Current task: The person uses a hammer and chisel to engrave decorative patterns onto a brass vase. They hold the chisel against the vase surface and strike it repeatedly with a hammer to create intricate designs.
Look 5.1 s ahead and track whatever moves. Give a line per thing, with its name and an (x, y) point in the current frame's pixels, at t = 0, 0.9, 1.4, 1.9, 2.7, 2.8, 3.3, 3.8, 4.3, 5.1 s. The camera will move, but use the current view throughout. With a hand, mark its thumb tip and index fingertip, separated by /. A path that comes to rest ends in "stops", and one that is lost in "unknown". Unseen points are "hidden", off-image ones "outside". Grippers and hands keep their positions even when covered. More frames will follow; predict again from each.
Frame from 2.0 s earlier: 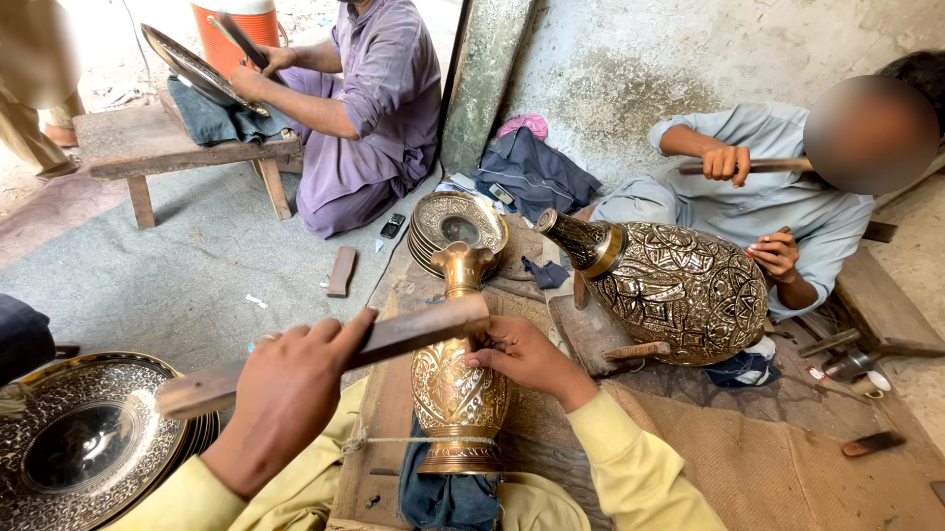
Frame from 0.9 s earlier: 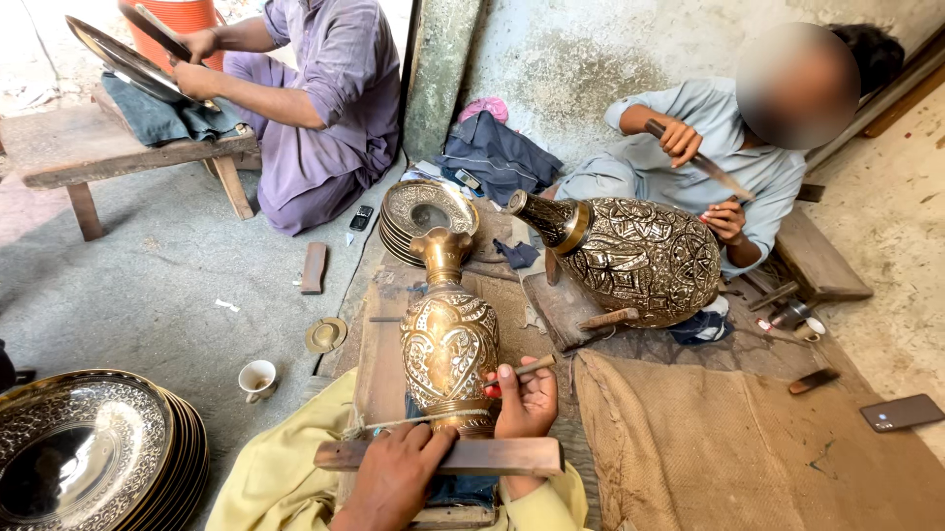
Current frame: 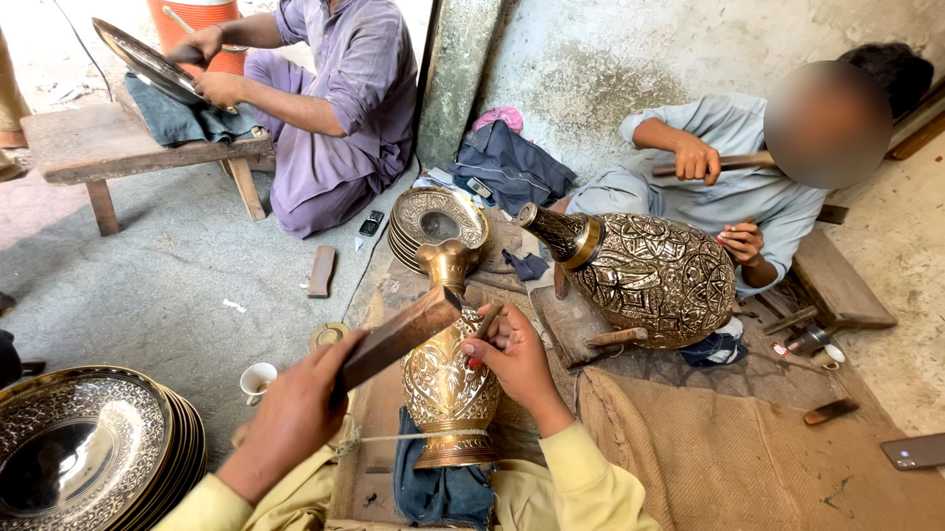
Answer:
long wooden striking bar: (354, 369) (330, 304) (361, 297) (324, 318) (363, 295) (380, 279) (330, 339) (350, 303) (314, 337) (320, 355)
small metal chisel: (484, 326) (477, 320) (477, 320) (475, 320) (475, 317) (471, 318) (473, 322) (470, 319) (470, 321) (465, 325)
left hand: (336, 394)/(360, 328) (345, 302)/(379, 264) (346, 307)/(383, 255) (339, 314)/(380, 273) (354, 302)/(398, 246) (375, 302)/(383, 230) (323, 334)/(351, 294) (343, 325)/(351, 262) (323, 333)/(360, 278) (319, 351)/(352, 298)
right hand: (467, 344)/(478, 314) (461, 340)/(469, 306) (461, 341)/(467, 308) (457, 340)/(465, 316) (460, 341)/(466, 307) (459, 342)/(463, 307) (463, 342)/(460, 314) (462, 340)/(459, 310) (459, 343)/(454, 312) (457, 345)/(449, 317)

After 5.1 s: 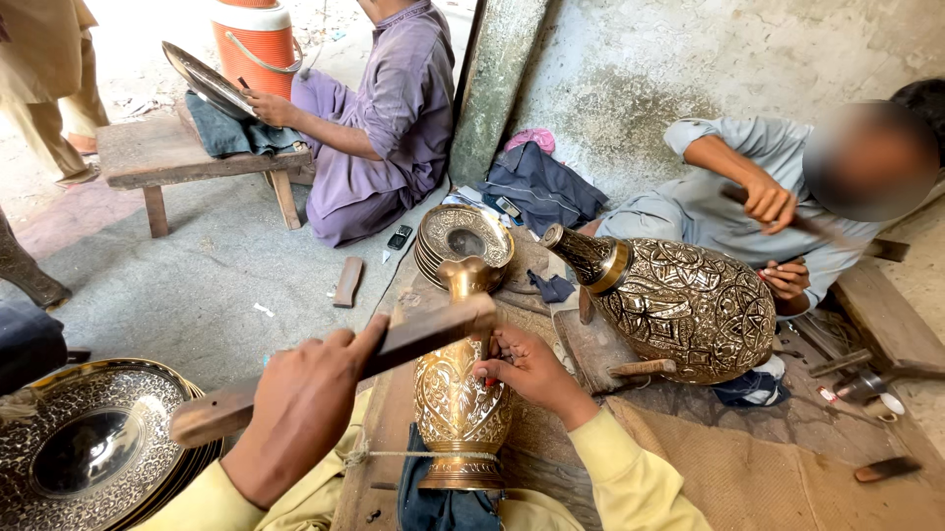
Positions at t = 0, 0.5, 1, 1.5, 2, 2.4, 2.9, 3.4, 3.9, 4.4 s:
long wooden striking bar: (340, 369) (336, 362) (345, 393) (320, 419) (322, 397) (323, 401) (337, 396) (326, 416) (336, 403) (365, 401)
small metal chisel: (486, 350) (483, 346) (480, 343) (479, 351) (473, 352) (474, 352) (472, 352) (469, 352) (467, 356) (526, 326)
left hand: (339, 365)/(375, 314) (334, 371)/(361, 298) (334, 415)/(358, 345) (318, 418)/(358, 354) (319, 398)/(348, 332) (313, 408)/(345, 341) (352, 412)/(340, 332) (321, 424)/(341, 352) (346, 415)/(342, 351) outside/(401, 456)
right hand: (477, 370)/(470, 340) (475, 367)/(468, 339) (474, 366)/(469, 340) (479, 373)/(463, 346) (474, 373)/(455, 345) (472, 374)/(460, 354) (474, 371)/(460, 354) (473, 373)/(461, 356) (469, 382)/(466, 361) (511, 340)/(518, 316)

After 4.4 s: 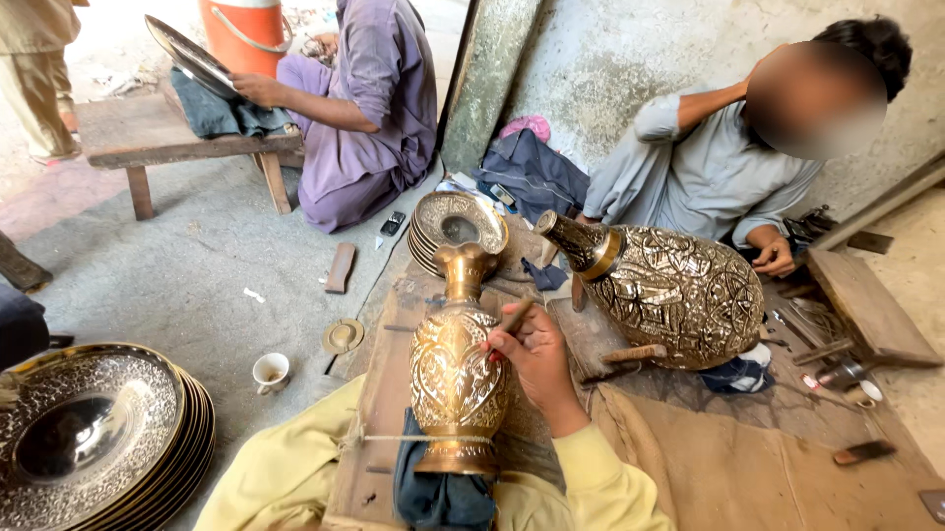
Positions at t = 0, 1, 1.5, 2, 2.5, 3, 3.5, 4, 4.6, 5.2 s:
long wooden striking bar: (349, 395) (395, 393) (417, 372) (391, 382) (400, 392) (396, 374) (412, 365) (407, 386) (379, 399) (351, 394)
small metal chisel: (511, 322) (550, 388) (537, 373) (549, 375) (544, 372) (542, 386) (534, 391) (549, 392) (556, 379) (494, 345)
small engraved brass vase: (459, 369) (459, 369) (474, 384) (469, 387) (466, 387) (465, 387) (470, 383) (470, 386) stops
left hand: outside/(384, 448) (412, 415)/(412, 369) (443, 386)/(437, 347) (416, 374)/(415, 352) (425, 370)/(425, 361) (428, 362)/(422, 349) (447, 361)/(428, 337) (435, 370)/(431, 357) (410, 414)/(394, 383) (339, 415)/(364, 352)
right hand: (497, 334)/(503, 312) (539, 390)/(543, 377) (526, 381)/(523, 371) (543, 377)/(543, 371) (536, 382)/(538, 373) (534, 387)/(535, 381) (522, 397)/(520, 389) (539, 391)/(539, 380) (542, 381)/(552, 359) (481, 362)/(489, 329)

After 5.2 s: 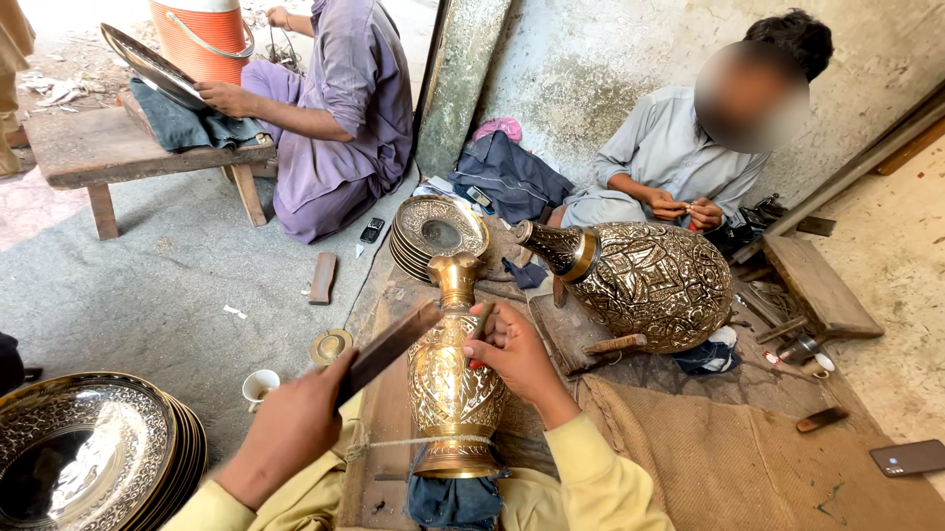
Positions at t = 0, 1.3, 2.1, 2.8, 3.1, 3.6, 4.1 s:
long wooden striking bar: (340, 386) (316, 379) (313, 408) (339, 324) (370, 288) (367, 319) (322, 357)
small metal chisel: (478, 327) (443, 330) (451, 328) (464, 326) (488, 328) (469, 331) (470, 318)
left hand: (329, 408)/(349, 344) (308, 395)/(335, 326) (308, 424)/(327, 353) (342, 334)/(379, 273) (391, 288)/(429, 250) (358, 341)/(380, 272) (315, 370)/(343, 310)
right hand: (467, 345)/(473, 312) (439, 355)/(446, 337) (447, 353)/(437, 326) (454, 349)/(455, 326) (467, 340)/(480, 330) (457, 350)/(460, 333) (452, 336)/(463, 306)

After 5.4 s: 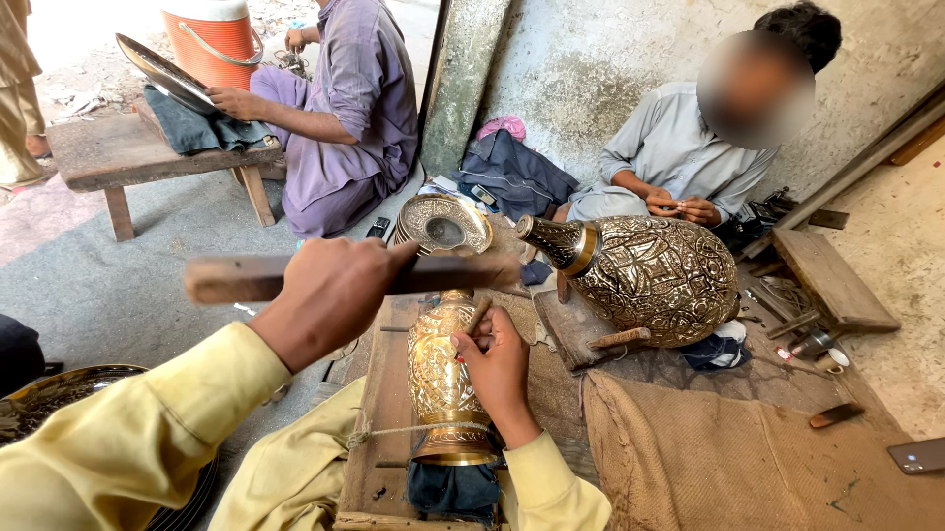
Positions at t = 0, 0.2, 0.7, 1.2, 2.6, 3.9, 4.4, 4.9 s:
long wooden striking bar: (351, 276) (354, 283) (374, 301) (349, 313) (312, 391) hidden hidden hidden
small metal chisel: (475, 319) (478, 324) (479, 332) (479, 342) (414, 322) (485, 473) (539, 404) (507, 318)
left hand: (379, 273)/(405, 253) (382, 284)/(411, 255) (359, 311)/(409, 248) (366, 324)/(411, 260) (310, 415)/(305, 352) (411, 474)/(444, 432) unknown
right hand: (454, 334)/(471, 330) (453, 335)/(471, 335) (453, 341)/(473, 346) (452, 343)/(469, 342) (424, 346)/(419, 325) (499, 468)/(495, 453) (529, 420)/(521, 401) (489, 333)/(498, 303)

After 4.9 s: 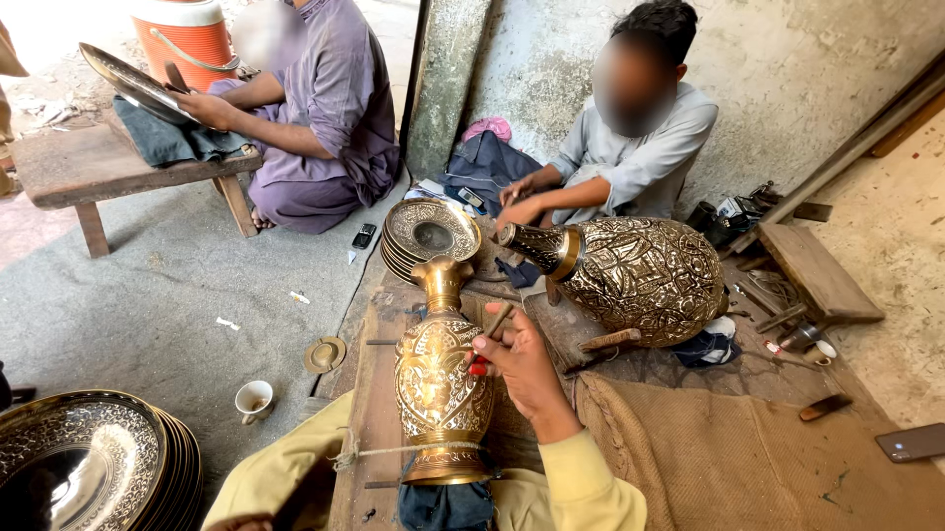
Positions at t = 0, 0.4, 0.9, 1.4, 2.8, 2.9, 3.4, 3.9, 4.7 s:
long wooden striking bar: hidden (279, 421) (359, 266) (397, 258) (389, 261) (399, 267) (381, 276) (394, 275) (405, 285)
small metal chisel: (495, 324) (493, 326) (495, 330) (490, 329) (484, 325) (484, 325) (478, 325) stops
right hand: (477, 341)/(485, 310) (473, 338)/(487, 308) (472, 335)/(492, 324) (469, 330)/(487, 325) (463, 333)/(479, 321) (461, 333)/(478, 319) (458, 336)/(475, 316) (455, 336)/(471, 319) (453, 340)/(469, 333)

